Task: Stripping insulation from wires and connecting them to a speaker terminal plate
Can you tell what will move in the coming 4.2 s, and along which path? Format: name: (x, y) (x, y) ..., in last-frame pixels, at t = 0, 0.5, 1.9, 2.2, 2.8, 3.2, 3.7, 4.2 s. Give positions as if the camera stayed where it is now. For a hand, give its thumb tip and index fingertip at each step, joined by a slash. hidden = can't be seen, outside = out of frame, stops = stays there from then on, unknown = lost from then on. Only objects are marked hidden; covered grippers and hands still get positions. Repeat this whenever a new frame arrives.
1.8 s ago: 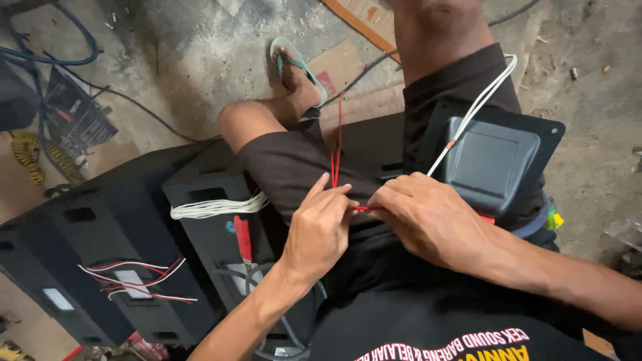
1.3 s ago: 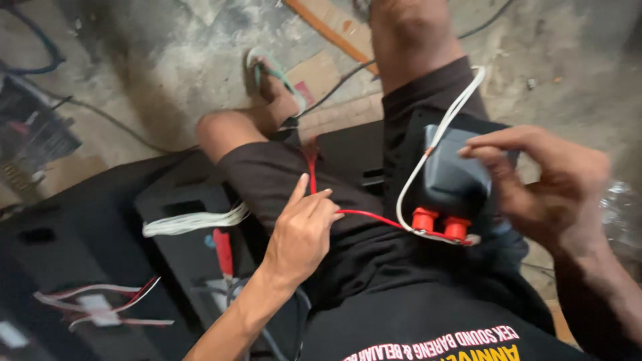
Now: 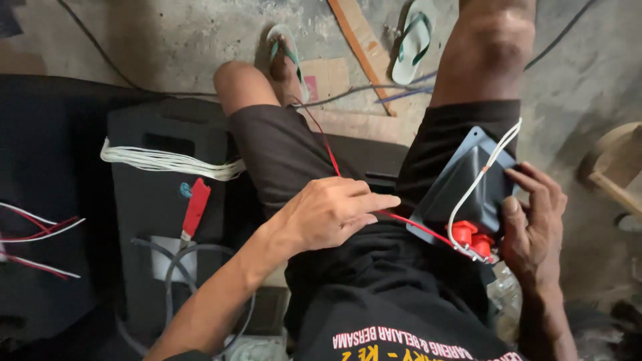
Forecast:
black speaker terminal plate with red sockets and attached wires: (469, 193) (465, 195) (461, 196) (458, 196) (458, 198) (452, 197) stops
left hand: (370, 218)/(391, 200) (363, 203)/(373, 191) (354, 211)/(368, 195) (344, 209)/(345, 208) (351, 200)/(351, 196) (351, 202)/(347, 201) (354, 192)/(353, 189) (358, 186)/(357, 186)
right hand: (507, 199)/(508, 176) (495, 200)/(502, 179) (491, 200)/(498, 180) (484, 203)/(499, 181) (483, 204)/(495, 184) (473, 205)/(494, 183) (471, 201)/(492, 183) (471, 199)/(492, 180)

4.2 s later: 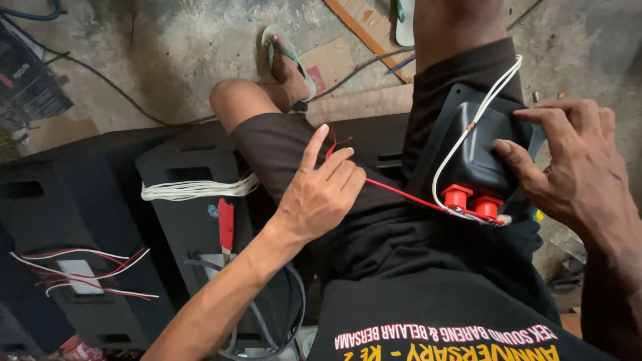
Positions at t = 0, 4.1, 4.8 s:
black speaker terminal plate with red sockets and attached wires: (476, 153) hidden (543, 178)
right hand: (502, 148)/(528, 117) outside (636, 170)/(616, 184)

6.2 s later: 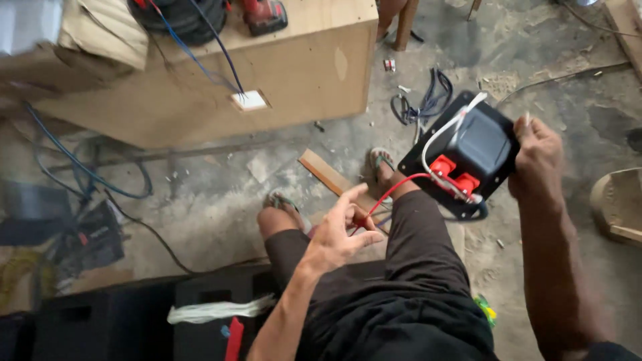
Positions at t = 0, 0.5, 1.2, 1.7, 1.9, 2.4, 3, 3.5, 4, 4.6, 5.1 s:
black speaker terminal plate with red sockets and attached wires: (466, 152) (463, 135) (430, 156) (403, 191) (407, 192) (406, 171) (363, 98) (302, 62) outside outside outside
left hand: (376, 238)/(367, 191) (362, 229)/(378, 225) (369, 215)/(367, 220) (348, 206)/(348, 210) (352, 210)/(349, 214) (355, 214)/(349, 199) (292, 114)/(325, 122) (251, 56)/(267, 66) outside outside (125, 69)/(140, 71)
right hand: (522, 118)/(510, 133) (506, 88)/(498, 104) (463, 132)/(462, 141) (441, 164)/(427, 166) (441, 176)/(429, 167) (438, 182)/(428, 151) (406, 53)/(396, 62) outside outside outside outside

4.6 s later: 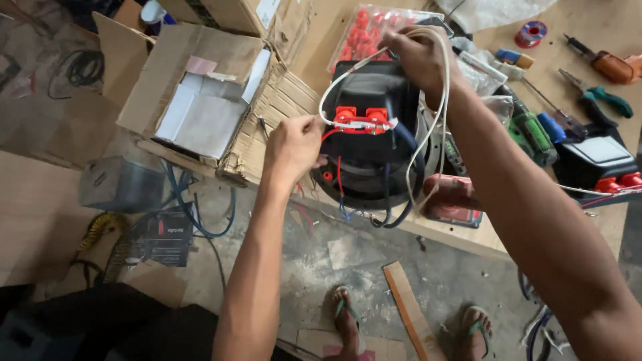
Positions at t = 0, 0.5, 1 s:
left hand: (321, 120)/(321, 140) (241, 202)/(256, 197) (322, 291)/(329, 284)
right hand: (387, 39)/(384, 49) (508, 89)/(501, 64) (584, 209)/(584, 204)

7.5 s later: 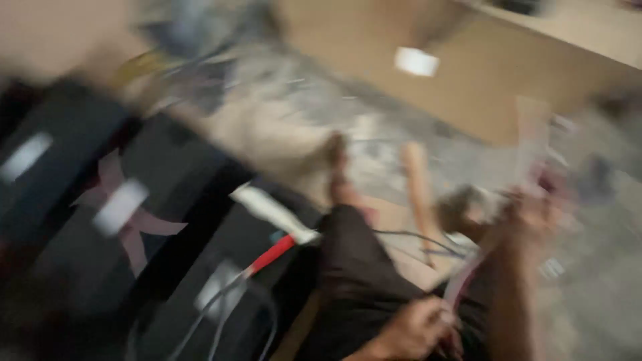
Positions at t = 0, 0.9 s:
short red and white wire pair: (469, 271) (462, 221)
left hand: (446, 317)/(450, 324) (476, 194)/(480, 180)
right hand: (550, 195)/(538, 177) (461, 244)/(459, 236)

